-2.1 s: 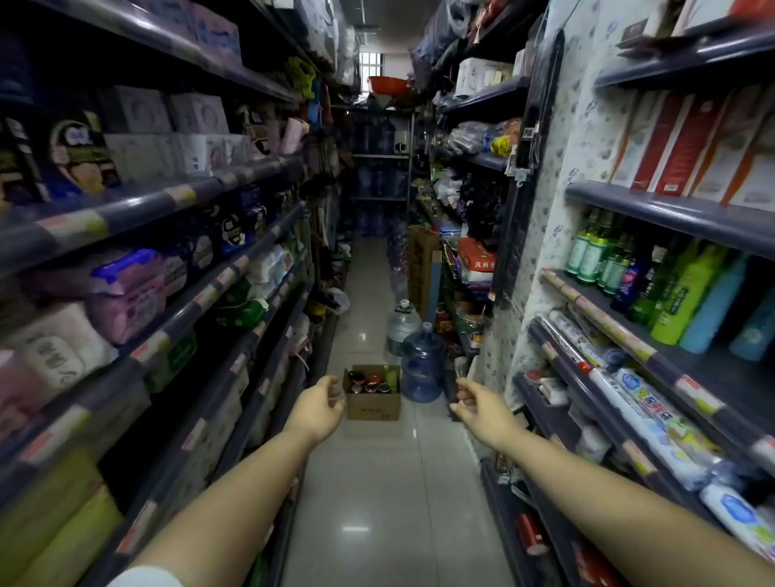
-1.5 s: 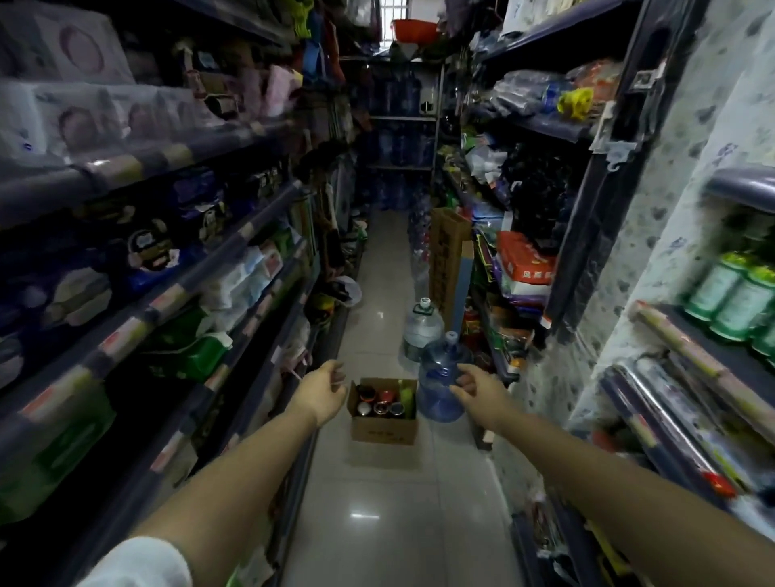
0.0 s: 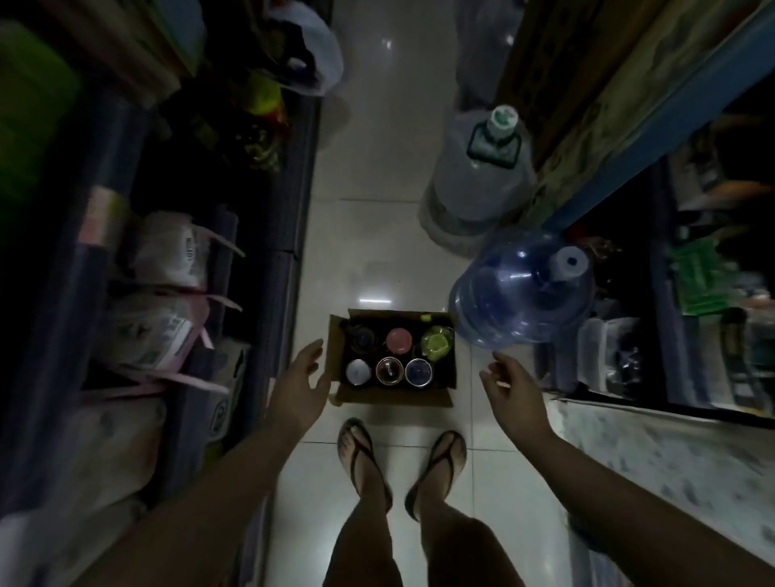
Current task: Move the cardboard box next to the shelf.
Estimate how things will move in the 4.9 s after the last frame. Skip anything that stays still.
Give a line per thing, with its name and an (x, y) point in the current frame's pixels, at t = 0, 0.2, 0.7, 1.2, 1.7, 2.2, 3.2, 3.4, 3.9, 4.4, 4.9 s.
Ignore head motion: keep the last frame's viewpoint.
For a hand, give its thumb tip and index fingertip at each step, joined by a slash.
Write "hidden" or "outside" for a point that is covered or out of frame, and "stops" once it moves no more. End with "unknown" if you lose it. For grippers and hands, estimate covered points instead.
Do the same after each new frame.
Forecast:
open cardboard box: (392, 359) (392, 359) (395, 363) (396, 367) (429, 391) outside outside outside outside hidden hidden
dark navy thermos: (418, 373) (418, 373) (418, 373) (420, 373) (469, 413) outside hidden hidden hidden hidden hidden
green and grey bottle: (436, 344) (436, 344) (436, 344) (437, 345) (510, 370) outside hidden hidden hidden hidden hidden
gold thermos: (389, 370) (389, 370) (389, 370) (386, 373) (415, 399) outside hidden hidden hidden hidden hidden
red thermos with black label: (398, 340) (398, 340) (398, 340) (403, 346) (452, 360) outside hidden hidden hidden hidden hidden
clear glass bottle with silver lid: (357, 372) (357, 372) (357, 372) (356, 375) (360, 387) (679, 545) outside outside outside hidden hidden
clear bottle with black and orange lid: (360, 339) (360, 339) (360, 339) (366, 340) (394, 334) outside hidden hidden hidden hidden hidden
left hand: (328, 372)/(319, 341) (339, 344)/(331, 320) (341, 348)/(328, 319) (334, 350)/(324, 318) (337, 333)/(340, 280) (759, 428)/outside unknown
right hand: (484, 376)/(492, 358) (464, 361)/(475, 349) (444, 353)/(454, 327) (467, 354)/(479, 335) (590, 420)/(619, 385) outside unknown

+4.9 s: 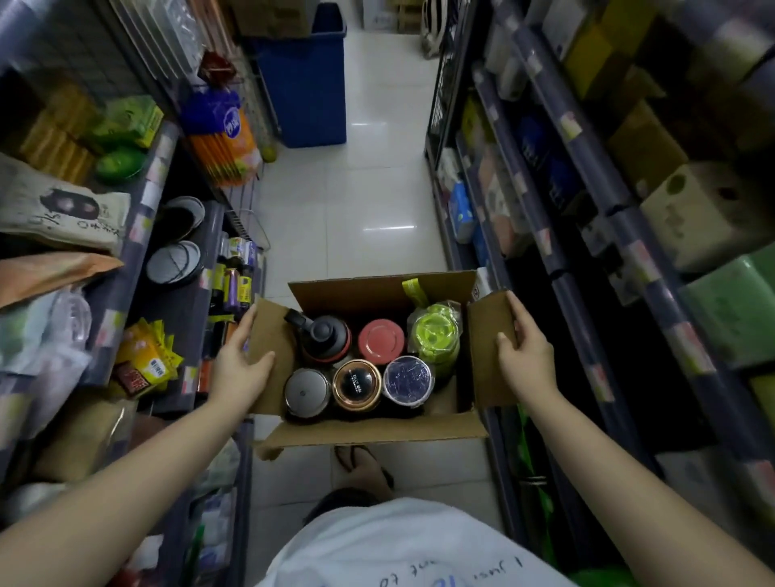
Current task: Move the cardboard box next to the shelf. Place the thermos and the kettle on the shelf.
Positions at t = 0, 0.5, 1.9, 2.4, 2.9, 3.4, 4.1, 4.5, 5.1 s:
open cardboard box: (378, 361) (289, 247) outside outside outside outside outside outside outside
dark navy thermos: (408, 380) (341, 292) outside outside outside outside outside stops
green and grey bottle: (436, 335) (347, 246) outside outside outside outside outside stops
gold thermos: (356, 385) (299, 308) outside outside outside outside outside stops
red thermos with black label: (380, 341) (305, 264) outside outside outside outside outside stops
clear glass bottle with silver lid: (306, 393) (260, 336) outside outside outside outside outside stops
clear bottle with black and orange lid: (325, 339) (259, 289) outside outside outside outside outside stops
left hand: (273, 349)/(254, 299) (217, 319)/(182, 282) outside outside outside outside outside outside outside
right hand: (502, 332)/(513, 290) (395, 227)/(389, 189) outside outside outside outside outside outside outside

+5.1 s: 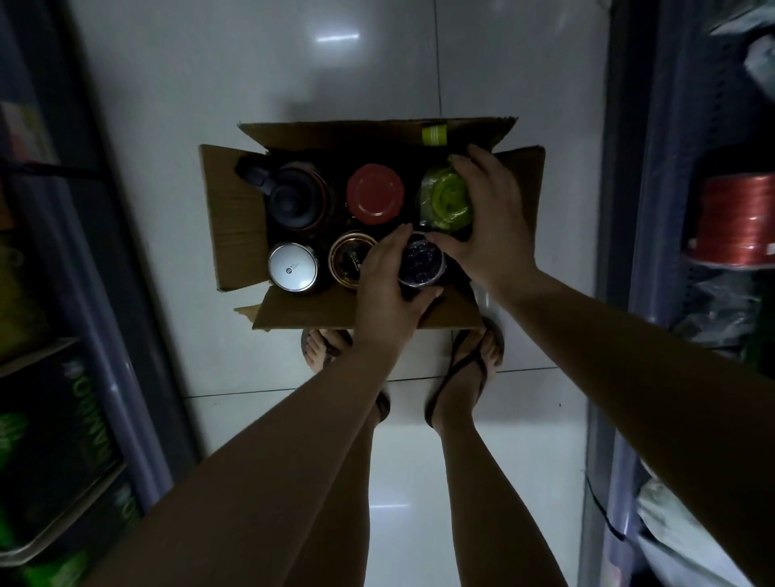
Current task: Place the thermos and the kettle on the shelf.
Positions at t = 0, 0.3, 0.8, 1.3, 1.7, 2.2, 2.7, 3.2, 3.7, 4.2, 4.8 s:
green and grey bottle: (447, 198) (451, 203) (516, 183) hidden hidden hidden hidden hidden hidden hidden hidden
right hand: (426, 234)/(455, 159) (432, 239)/(454, 166) (498, 215)/(542, 132) unknown

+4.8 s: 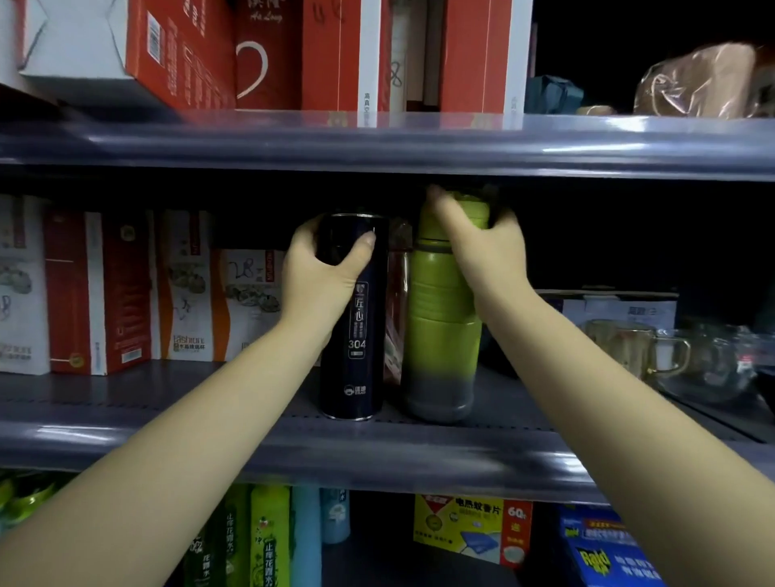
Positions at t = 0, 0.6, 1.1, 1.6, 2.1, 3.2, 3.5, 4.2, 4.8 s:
dark navy thermos: (354, 317) (356, 315) (357, 312) (362, 300) stops
left hand: (376, 233)/(344, 222) (373, 233)/(342, 221) (369, 241)/(332, 220) outside/(65, 537) unknown
right hand: (430, 184)/(470, 190) (444, 188)/(455, 203) (483, 207)/(494, 214) (204, 523)/(201, 473) unknown

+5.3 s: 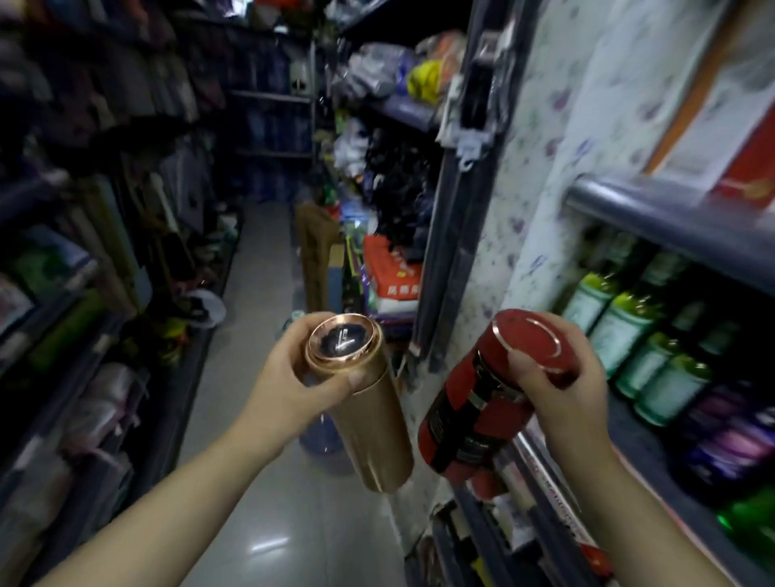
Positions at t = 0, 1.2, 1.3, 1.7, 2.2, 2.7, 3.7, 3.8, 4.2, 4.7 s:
gold thermos: (363, 405) hidden hidden outside outside outside outside outside outside hidden
red thermos with black label: (490, 397) hidden hidden hidden outside outside outside outside outside hidden

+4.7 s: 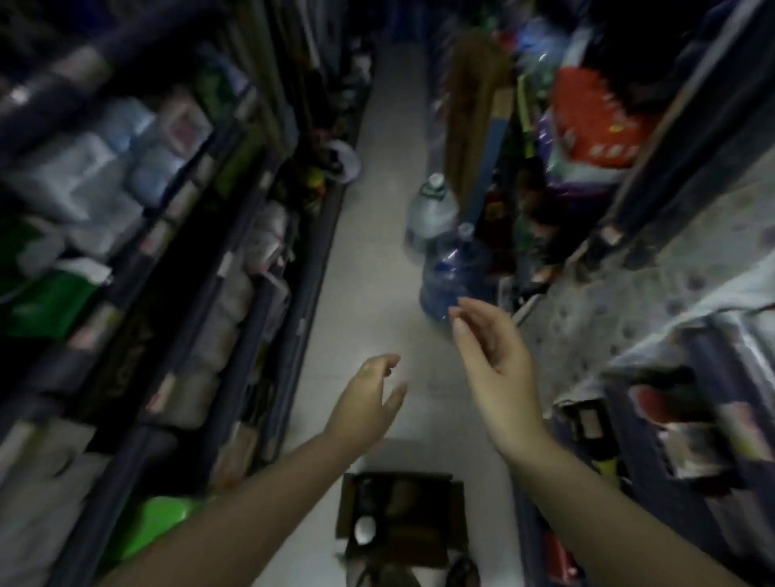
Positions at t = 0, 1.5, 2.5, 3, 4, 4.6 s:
clear glass bottle with silver lid: (364, 530) (367, 536) (407, 436) hidden hidden hidden
clear bottle with black and orange lid: (367, 496) (365, 497) (464, 401) hidden hidden hidden
left hand: (405, 385)/(396, 357) (375, 550)/(356, 524) (420, 466)/(408, 417) (735, 224)/(748, 107) unknown
right hand: (452, 327)/(450, 305) (356, 509)/(365, 479) (470, 407)/(483, 367) outside unknown

